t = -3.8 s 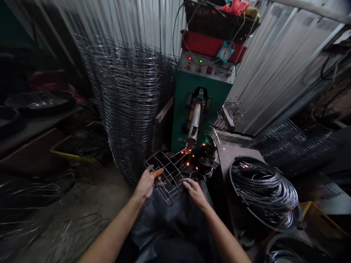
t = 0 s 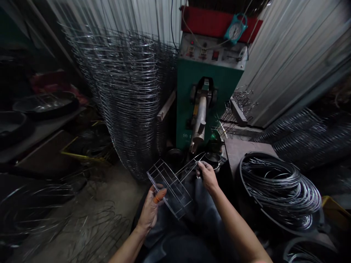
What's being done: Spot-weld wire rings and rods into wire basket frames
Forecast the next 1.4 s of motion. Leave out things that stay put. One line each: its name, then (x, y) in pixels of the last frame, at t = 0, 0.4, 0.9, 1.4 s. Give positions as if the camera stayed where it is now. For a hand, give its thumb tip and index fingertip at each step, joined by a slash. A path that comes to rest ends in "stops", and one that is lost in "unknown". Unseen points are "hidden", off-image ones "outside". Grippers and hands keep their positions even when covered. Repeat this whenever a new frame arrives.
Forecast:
wire basket frame with handle: (170, 188) (171, 183) stops
left hand: (163, 191)/(161, 187) (165, 184)/(163, 182) (167, 183)/(162, 181) (165, 181)/(161, 180)
right hand: (198, 161)/(198, 166) (198, 156)/(198, 160) (198, 177)/(194, 176) (192, 185)/(190, 186)

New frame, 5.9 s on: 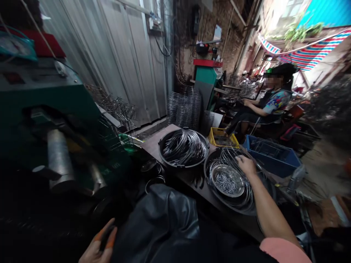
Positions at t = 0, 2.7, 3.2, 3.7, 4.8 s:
round wire basket frame: hidden (101, 246) outside outside outside
U-shaped wire handle rod: (237, 155) (171, 172) (132, 212) outside (129, 180)
left hand: (115, 236)/(113, 221) (51, 250)/(87, 231) unknown
right hand: (237, 157)/(237, 158) (172, 138)/(169, 137) unknown

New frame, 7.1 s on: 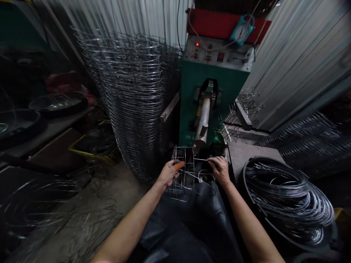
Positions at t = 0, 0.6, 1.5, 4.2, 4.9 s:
U-shaped wire handle rod: (206, 160) (207, 156) (208, 157) (227, 217) (242, 244)
left hand: (185, 164)/(180, 162) (187, 158)/(181, 159) (187, 157)/(182, 157) unknown
right hand: (209, 161)/(207, 161) (209, 157)/(206, 158) (209, 162)/(206, 162) (236, 228)/(228, 220) (248, 251)/(240, 257)

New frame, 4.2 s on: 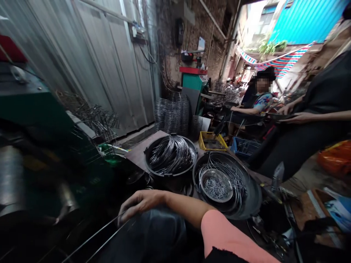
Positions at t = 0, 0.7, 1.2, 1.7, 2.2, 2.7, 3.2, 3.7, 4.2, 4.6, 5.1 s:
round wire basket frame: hidden hidden outside outside outside (60, 251) (61, 243) (57, 245) (52, 242) (46, 245) (51, 238)
U-shaped wire handle rod: (112, 223) (132, 222) (126, 196) (106, 197) (89, 202) (84, 194) (82, 191) (82, 188) (76, 187) stops
right hand: (122, 220)/(120, 220) (137, 219)/(137, 229) (120, 184)/(125, 187) (103, 190)/(107, 186) (79, 203)/(91, 197) (71, 200)/(83, 195) (67, 195)/(81, 189) (68, 194)/(79, 190) (61, 193)/(71, 190) unknown

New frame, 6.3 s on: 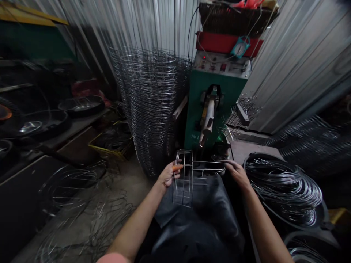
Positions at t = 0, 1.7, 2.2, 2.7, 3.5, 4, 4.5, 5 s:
round wire basket frame: (183, 178) (186, 177) (199, 211) (196, 223) (199, 209) (198, 208) (195, 207) (192, 205)
U-shaped wire handle rod: (218, 165) (218, 151) (211, 132) (200, 151) (202, 147) stops
left hand: (183, 166)/(181, 161) (162, 158)/(158, 145) (196, 135)/(199, 130) (192, 153)/(193, 152) (193, 151)/(198, 147) (194, 148)/(197, 146) stops
right hand: (224, 165)/(222, 162) (223, 156)/(221, 155) (229, 143)/(223, 137) (210, 157)/(205, 154) (212, 153)/(207, 148) (211, 151)/(208, 149) (209, 150)/(207, 150) (209, 150)/(208, 152)

